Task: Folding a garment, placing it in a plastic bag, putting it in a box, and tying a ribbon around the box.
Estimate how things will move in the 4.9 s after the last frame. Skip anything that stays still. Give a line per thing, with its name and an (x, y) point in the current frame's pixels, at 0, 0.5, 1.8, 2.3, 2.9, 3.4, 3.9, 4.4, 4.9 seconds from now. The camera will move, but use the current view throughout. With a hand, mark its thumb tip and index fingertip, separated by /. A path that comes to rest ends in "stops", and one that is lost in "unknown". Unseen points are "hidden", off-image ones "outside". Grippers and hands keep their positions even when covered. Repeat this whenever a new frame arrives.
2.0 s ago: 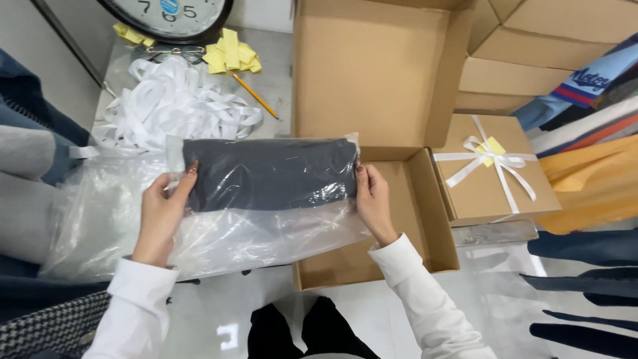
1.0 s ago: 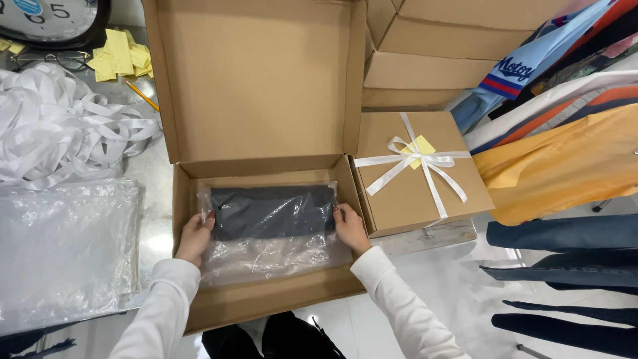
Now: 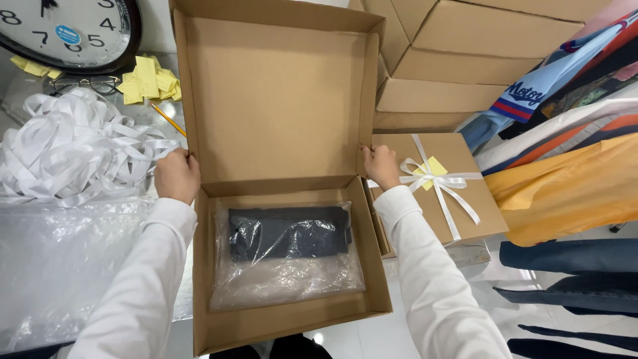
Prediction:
brown cardboard box with hinged lid: (284, 199) (260, 198) (229, 285) (250, 254) (260, 267) (274, 282) (274, 250) (280, 261) (268, 242)
left hand: (189, 159)/(189, 159) (167, 166)/(163, 157) (76, 304)/(114, 282) (150, 333)/(163, 305) (115, 324)/(129, 285) (109, 323)/(101, 267) (150, 275)/(129, 238) (172, 310)/(138, 266) (180, 289)/(169, 272)
right hand: (363, 149)/(366, 154) (351, 165)/(352, 167) (404, 282)/(374, 267) (357, 314)/(341, 304) (397, 292)/(376, 252) (472, 304)/(447, 240) (425, 253)/(431, 227) (418, 275)/(415, 253) (377, 273)/(365, 265)

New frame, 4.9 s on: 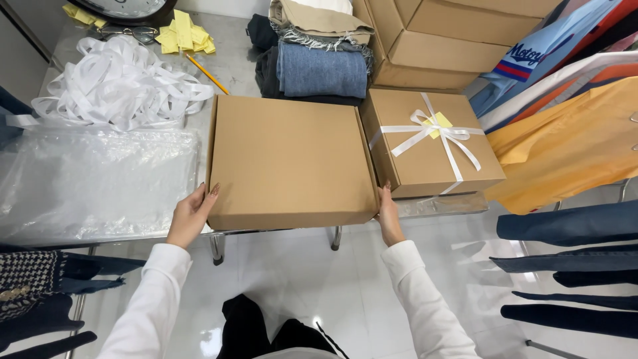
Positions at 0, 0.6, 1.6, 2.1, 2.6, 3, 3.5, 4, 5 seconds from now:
long white ribbon: hidden hidden hidden (156, 36) (230, 99) (279, 117) (301, 135) (289, 162) (290, 170)
left hand: (216, 192)/(205, 184) (161, 164)/(166, 150) (141, 140)/(146, 129) (133, 69)/(182, 68) (156, 73)/(164, 63) (182, 80)/(192, 71) (224, 87)/(234, 79) (303, 178)/(318, 184) (288, 146)/(290, 156)
right hand: (387, 177)/(375, 184) (312, 150)/(303, 145) (173, 100)/(172, 80) (198, 38)/(186, 35) (301, 107)/(302, 96) (402, 148)/(405, 141) (423, 152)/(440, 142) (284, 131)/(271, 153) (285, 130)/(281, 150)

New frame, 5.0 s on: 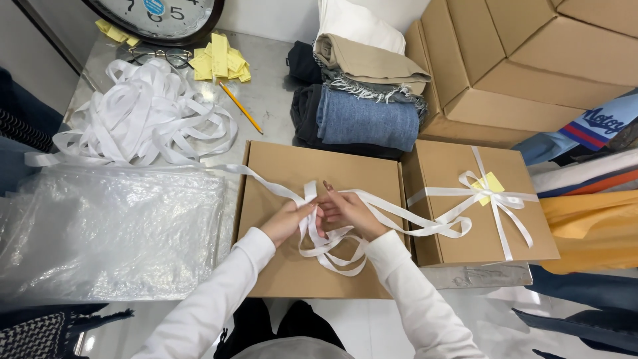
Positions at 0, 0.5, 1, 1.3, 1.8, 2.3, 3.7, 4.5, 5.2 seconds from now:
long white ribbon: (324, 229) (314, 227) (327, 221) (326, 220) (321, 222) (317, 221) (280, 201) (270, 202) (305, 220)
left hand: (326, 204)/(325, 212) (313, 217)/(318, 231) (198, 153)/(214, 152) (268, 178)/(271, 170) (301, 215)/(305, 210) (269, 159)/(284, 160) (132, 165)/(140, 163) (164, 183)/(149, 167) (244, 190)/(250, 163)
right hand: (323, 186)/(315, 201) (298, 181)/(294, 191) (356, 220)/(360, 229) (338, 179)/(330, 184) (305, 166)/(296, 173) (293, 195)/(290, 192) (293, 204)/(311, 224) (270, 188)/(291, 209) (263, 184)/(281, 208)

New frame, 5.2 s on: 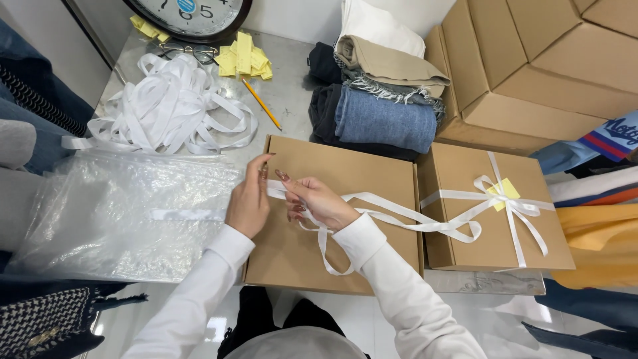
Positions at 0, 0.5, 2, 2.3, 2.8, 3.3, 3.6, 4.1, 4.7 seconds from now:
long white ribbon: (319, 214) (269, 195) (256, 183) (236, 180) (213, 176) (195, 210) (195, 211) (196, 214) (200, 216)
left hand: (261, 182)/(269, 155) (91, 183)/(75, 156) (211, 177)/(220, 157) (152, 175)/(156, 153) (106, 170)/(107, 158) (299, 176)/(308, 160) (280, 173)/(291, 154) (269, 182)/(276, 177) (302, 183)/(305, 186)
right hand: (280, 176)/(297, 200) (291, 188)/(316, 204) (302, 176)/(324, 201) (307, 180)/(331, 201) (336, 171)/(355, 190) (308, 164)/(323, 193) (308, 171)/(326, 197) (309, 177)/(319, 206) (327, 186)/(344, 202)

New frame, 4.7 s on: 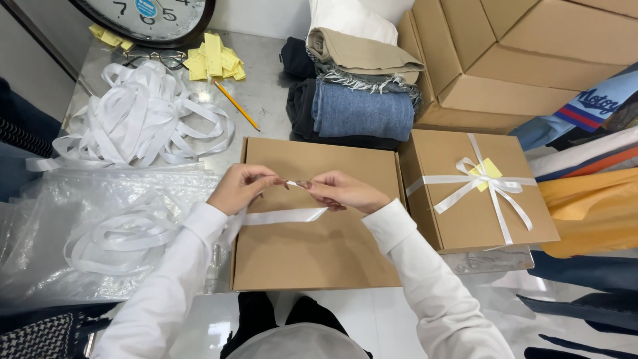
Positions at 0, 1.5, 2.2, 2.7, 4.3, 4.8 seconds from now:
long white ribbon: (174, 227) (218, 199) (357, 173) (368, 180) (271, 195) (308, 202)
left hand: (278, 183)/(282, 186) (50, 129)/(62, 144) (216, 132)/(214, 140) (280, 162)/(281, 163) unknown
right hand: (304, 184)/(322, 199) (318, 215)/(317, 216) (558, 163)/(543, 168) (514, 188)/(541, 182) (339, 192)/(334, 198) (340, 202)/(333, 199)

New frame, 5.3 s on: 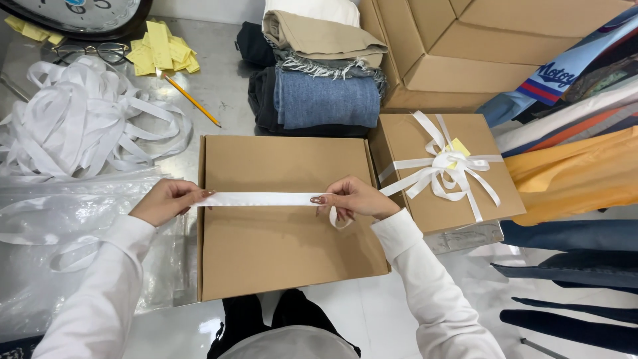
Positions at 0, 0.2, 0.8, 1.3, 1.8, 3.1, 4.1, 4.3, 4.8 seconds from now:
long white ribbon: (269, 198) (277, 196) (295, 194) (287, 194) (286, 197) (289, 204) (284, 208) stops
left hand: (207, 193)/(208, 201) (201, 183)/(203, 190) (215, 187)/(211, 198) (216, 190)/(215, 196) (214, 191)/(212, 196) (186, 201)/(184, 203) (186, 200)/(189, 206) (188, 201)/(193, 206) (188, 199)/(185, 204)
right hand: (321, 200)/(318, 206) (340, 204)/(338, 213) (464, 196)/(479, 183) (322, 201)/(323, 183) (337, 201)/(343, 197) (384, 195)/(386, 201) (375, 204)/(374, 214) (372, 203)/(370, 212) (366, 214)/(367, 221)

